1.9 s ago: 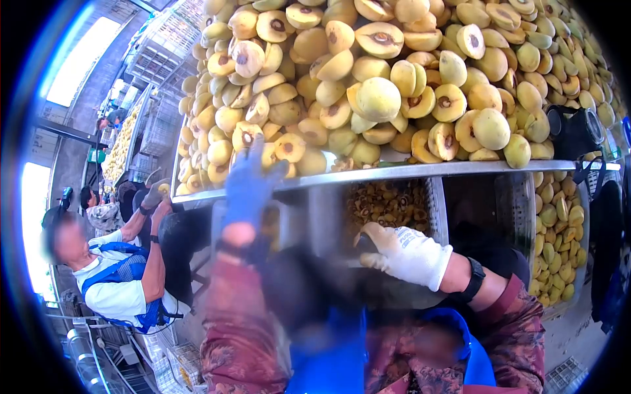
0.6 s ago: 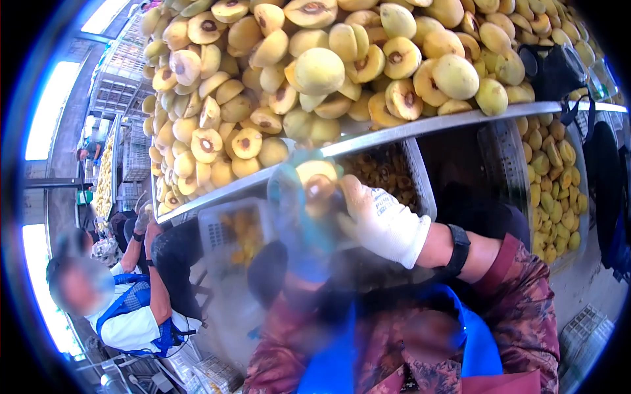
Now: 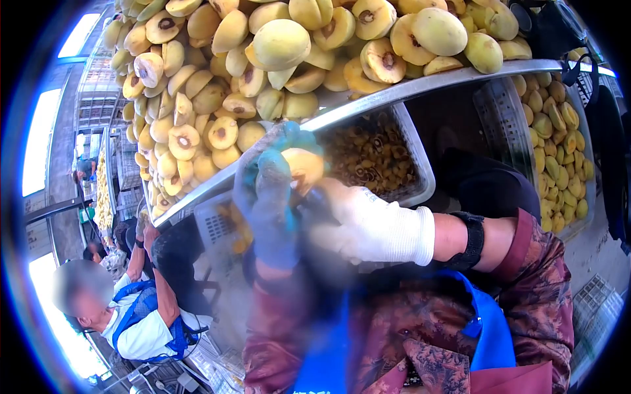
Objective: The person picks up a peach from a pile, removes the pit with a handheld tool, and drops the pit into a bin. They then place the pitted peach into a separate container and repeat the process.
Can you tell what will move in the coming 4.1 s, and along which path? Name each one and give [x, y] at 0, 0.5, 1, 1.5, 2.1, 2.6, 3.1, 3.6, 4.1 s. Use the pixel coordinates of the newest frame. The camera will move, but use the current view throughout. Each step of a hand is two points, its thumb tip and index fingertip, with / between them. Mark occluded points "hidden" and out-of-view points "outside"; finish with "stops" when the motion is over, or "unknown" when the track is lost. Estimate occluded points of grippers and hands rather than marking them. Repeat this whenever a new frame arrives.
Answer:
black-handled pitting tool: [317, 205] [318, 214] [325, 239] [309, 222] [348, 184] [316, 179] [292, 177] [304, 178] [308, 190]
yellow peach half: [301, 169] [300, 171] [293, 188] [285, 175] hidden hidden hidden hidden hidden
yellow peach half: [223, 132] [223, 132] [223, 132] [223, 132] [223, 132] [226, 136] [237, 156] [274, 164] [284, 169]
left hand: [277, 160]/[279, 130] [298, 158]/[299, 137] [295, 184]/[311, 158] [225, 162]/[279, 129] [193, 176]/[167, 165] [227, 138]/[214, 117] [227, 161]/[231, 132] [244, 152]/[263, 130] [264, 153]/[276, 134]
right hand: [316, 228]/[315, 195] [305, 244]/[305, 232] [303, 268]/[322, 263] [303, 256]/[308, 243] [365, 182]/[354, 170] [317, 198]/[313, 176] [284, 203]/[292, 174] [311, 195]/[310, 170] [308, 191]/[313, 189]

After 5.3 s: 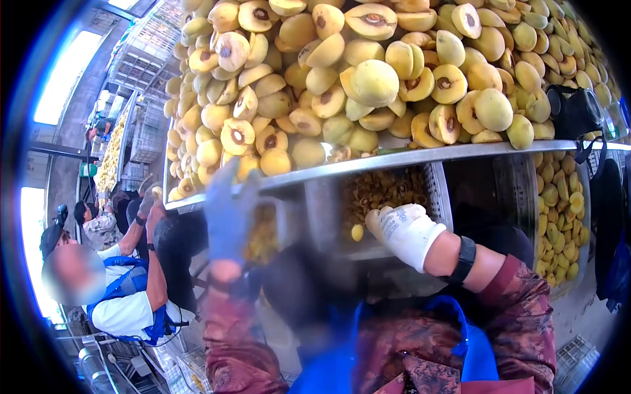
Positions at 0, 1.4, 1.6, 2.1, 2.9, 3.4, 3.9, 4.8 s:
black-handled pitting tool: hidden [365, 205] [364, 209] [369, 205] [381, 191] [374, 202] [372, 205] [361, 226]
yellow peach half: [306, 121] [345, 192] [349, 195] [359, 188] [359, 178] [346, 185] [358, 190] [360, 198]
left hand: [254, 179]/[233, 162] [328, 176]/[335, 152] [347, 186]/[343, 158] [361, 178]/[357, 158] [330, 164]/[342, 131] [313, 180]/[325, 155] [350, 173]/[357, 158] [345, 174]/[357, 166]
right hand: [381, 234]/[376, 228] [363, 221]/[373, 203] [365, 226]/[373, 204] [371, 209]/[371, 209] [369, 206]/[374, 181] [370, 217]/[380, 202] [380, 200]/[377, 211] [359, 250]/[352, 224]

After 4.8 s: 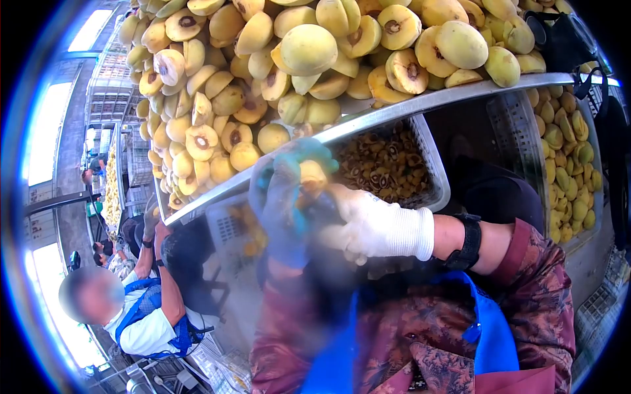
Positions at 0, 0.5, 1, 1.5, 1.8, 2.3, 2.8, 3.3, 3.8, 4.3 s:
black-handled pitting tool: [324, 209] [345, 230] [326, 235] hidden hidden hidden [332, 170] [332, 179] [331, 198] [337, 218]
yellow peach half: [312, 179] [320, 186] [294, 185] hidden hidden hidden hidden hidden hidden hidden
yellow peach half: [273, 138] [273, 138] [273, 138] [273, 138] [269, 126] [249, 126] [287, 156] [306, 161] [312, 172] [326, 183]
left hand: [280, 160]/[301, 145] [283, 167]/[318, 154] [235, 174]/[286, 146] [215, 186]/[196, 178] [288, 135]/[268, 127] [250, 125]/[236, 113] [240, 144]/[279, 119] [264, 160]/[292, 126] [267, 161]/[300, 132] [310, 155]/[331, 151]
right hand: [324, 236]/[318, 208] [330, 258]/[343, 256] [313, 265]/[312, 258] [374, 194]/[371, 188] [348, 190]/[353, 169] [361, 188]/[364, 168] [325, 192]/[331, 164] [334, 194]/[335, 173] [331, 222]/[334, 190] [332, 246]/[319, 225]

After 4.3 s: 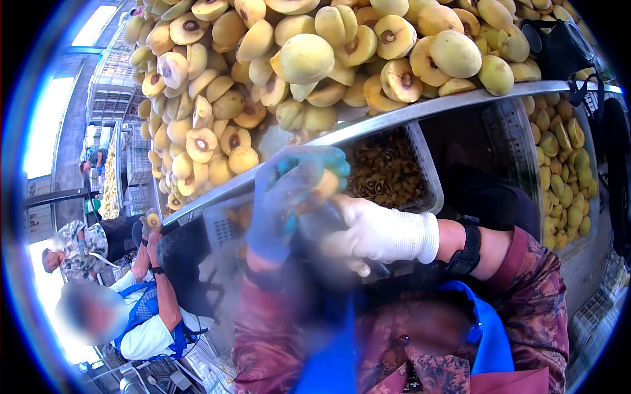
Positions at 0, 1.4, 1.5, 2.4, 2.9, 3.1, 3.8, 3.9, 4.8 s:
black-handled pitting tool: [330, 222] [320, 251] [320, 251] hidden hidden hidden [307, 176] [311, 175] [315, 203]
yellow peach half: [320, 187] [305, 207] [305, 207] hidden hidden hidden hidden hidden hidden
yellow peach half: [243, 161] [243, 161] [243, 161] [243, 161] [238, 147] [236, 141] [271, 168] [276, 169] [291, 186]
left hand: [305, 161]/[326, 157] [311, 203]/[315, 181] [308, 198]/[312, 179] [210, 195]/[189, 187] [248, 157]/[242, 151] [243, 155]/[232, 148] [236, 155]/[259, 133] [247, 156]/[265, 135] [282, 176]/[279, 155]
right hand: [325, 248]/[313, 228] [313, 271]/[327, 271] [314, 272]/[327, 271] [353, 203]/[347, 195] [342, 214]/[329, 205] [345, 222]/[330, 208] [303, 199]/[301, 162] [306, 197]/[302, 155] [315, 223]/[314, 199]

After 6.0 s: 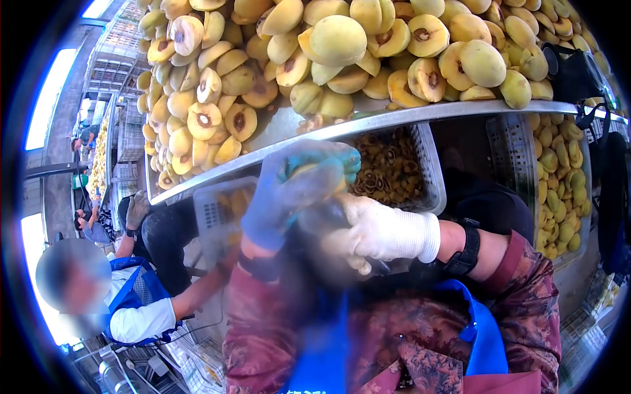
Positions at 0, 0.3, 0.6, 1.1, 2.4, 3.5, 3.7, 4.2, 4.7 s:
black-handled pitting tool: [337, 221] [350, 235] [325, 217] hidden [331, 170] [334, 167] [333, 175] [330, 194] [327, 188]
yellow peach half: [320, 179] [329, 185] [300, 161] hidden hidden hidden hidden hidden hidden
large pale yellow peach half: [338, 40] [338, 40] [338, 40] [338, 40] [274, 151] [296, 163] [301, 168] [311, 182] [304, 161]
left hand: [330, 174]/[341, 153] [322, 179]/[337, 154] [259, 138]/[299, 118] [242, 128]/[203, 93] [247, 138]/[266, 116] [246, 141]/[294, 121] [248, 149]/[288, 123] [297, 163]/[298, 139] [257, 156]/[288, 118]
right hand: [324, 247]/[328, 239] [333, 255]/[339, 252] [320, 242]/[324, 221] [367, 198]/[364, 190] [325, 189]/[328, 162] [322, 190]/[333, 152] [326, 193]/[338, 171] [329, 209]/[337, 193] [319, 207]/[327, 179]

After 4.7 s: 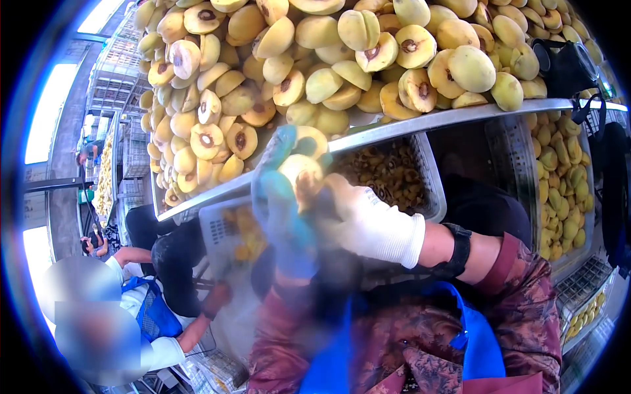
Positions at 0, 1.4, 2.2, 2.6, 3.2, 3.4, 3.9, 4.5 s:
black-handled pitting tool: [324, 204] [337, 241] [334, 251] [335, 224] [336, 192] [336, 183] [330, 190] [325, 188]
large pale yellow peach half: [301, 179] [334, 203] [313, 201] [288, 205] hidden hidden hidden hidden
large pale yellow peach half: [307, 143] [307, 143] [307, 143] [307, 143] [314, 146] [274, 144] [307, 177] [296, 163]
left hand: [254, 179]/[283, 140] [327, 186]/[340, 172] [293, 183]/[321, 160] [259, 180]/[281, 166] [328, 163]/[310, 116] [248, 126]/[267, 113] [262, 151]/[302, 143] [258, 169]/[274, 128]
right hand: [317, 222]/[324, 195] [323, 261]/[331, 254] [317, 275]/[326, 271] [341, 220]/[332, 213] [360, 202]/[357, 191] [338, 206]/[334, 179] [338, 201]/[340, 185] [321, 207]/[326, 180]

